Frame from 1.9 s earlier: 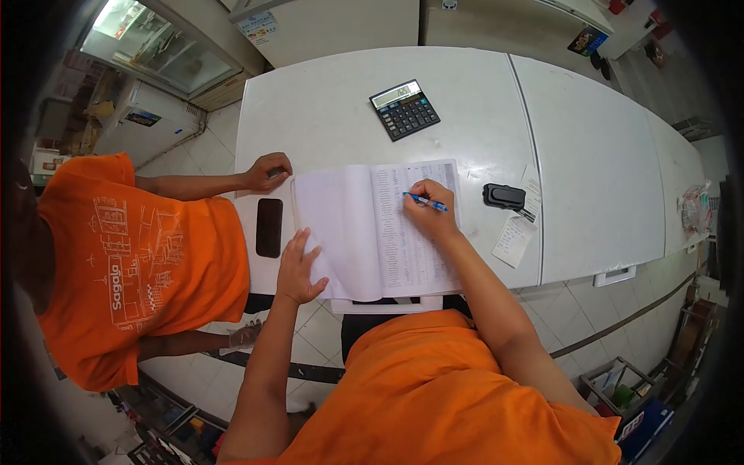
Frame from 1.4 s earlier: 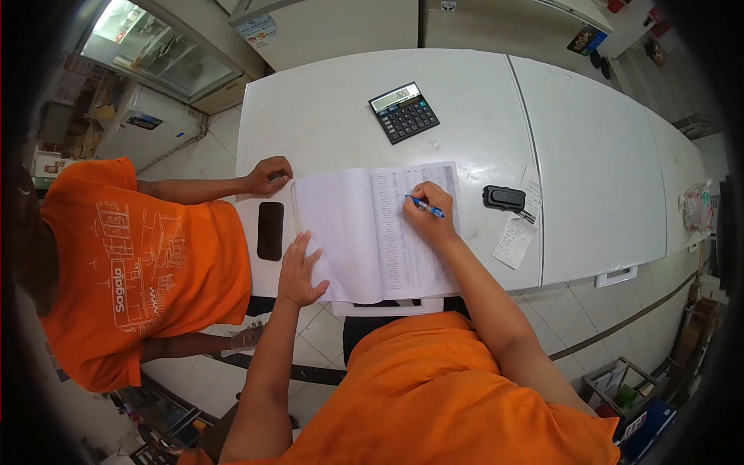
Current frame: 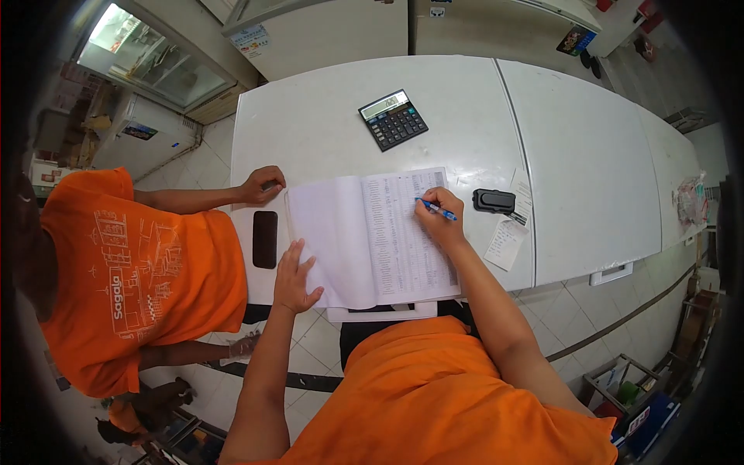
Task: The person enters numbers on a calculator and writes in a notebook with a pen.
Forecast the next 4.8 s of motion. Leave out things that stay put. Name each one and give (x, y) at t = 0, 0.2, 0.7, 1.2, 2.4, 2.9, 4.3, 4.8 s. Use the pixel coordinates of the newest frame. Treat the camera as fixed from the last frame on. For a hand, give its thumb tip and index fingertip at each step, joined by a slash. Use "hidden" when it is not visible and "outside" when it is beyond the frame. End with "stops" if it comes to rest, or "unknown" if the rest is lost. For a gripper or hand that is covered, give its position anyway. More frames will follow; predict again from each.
blue pen: (436, 208) (440, 205) (422, 275) (418, 283) (465, 263) (438, 297) (438, 247) (410, 211)
left hand: (324, 285)/(313, 258) (324, 286)/(313, 259) (415, 294)/(385, 252) (321, 303)/(298, 281) (371, 306)/(341, 285) (417, 338)/(422, 321) (383, 274)/(382, 256) (396, 254)/(389, 219)
right hand: (420, 203)/(426, 201) (421, 200)/(428, 198) (406, 268)/(414, 255) (405, 283)/(413, 267) (446, 257)/(460, 252) (421, 308)/(418, 301) (420, 243)/(418, 237) (393, 209)/(398, 205)

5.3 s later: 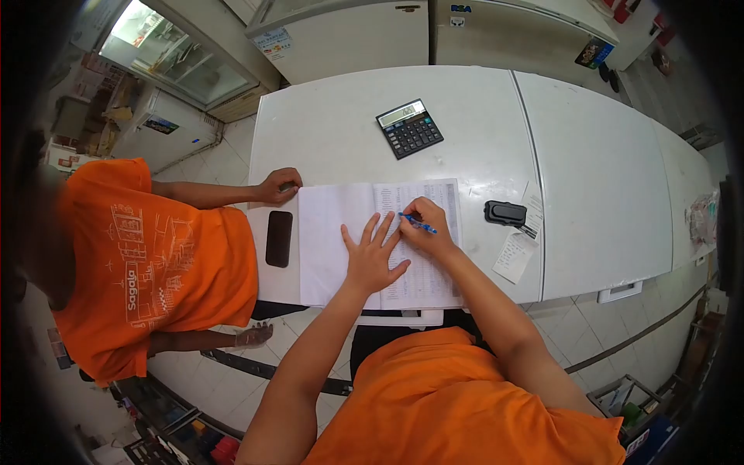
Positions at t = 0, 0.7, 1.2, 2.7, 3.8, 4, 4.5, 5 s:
blue pen: (418, 223) (433, 217) (432, 215) (462, 206) (445, 214) stops
left hand: (406, 262)/(400, 228) (407, 262)/(402, 226) (430, 259)/(410, 223) (431, 259)/(426, 222) stops
right hand: (406, 217)/(411, 214) (417, 213)/(422, 209) (417, 214)/(422, 211) (444, 203)/(450, 202) (429, 213)/(436, 212) stops

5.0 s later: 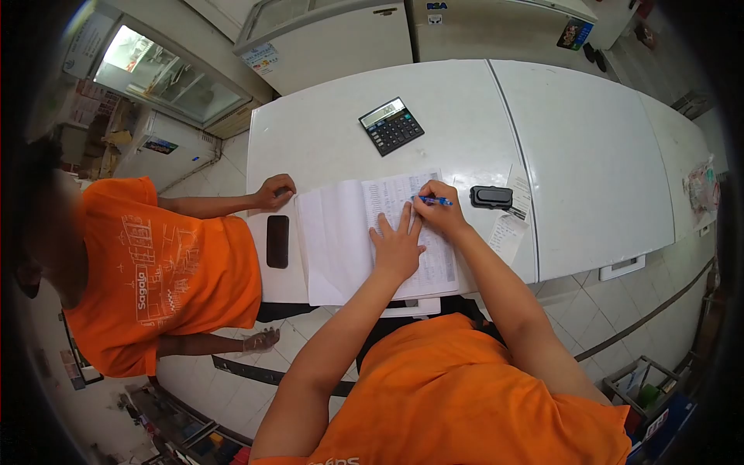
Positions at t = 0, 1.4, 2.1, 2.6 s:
blue pen: (432, 199) (415, 280) (436, 280) (474, 270)
left hand: (421, 248)/(416, 214) (390, 298)/(364, 275) (412, 290)/(395, 264) (354, 276)/(353, 272)
right hand: (417, 198)/(424, 197) (396, 281)/(401, 269) (428, 286)/(427, 274) (460, 269)/(464, 253)

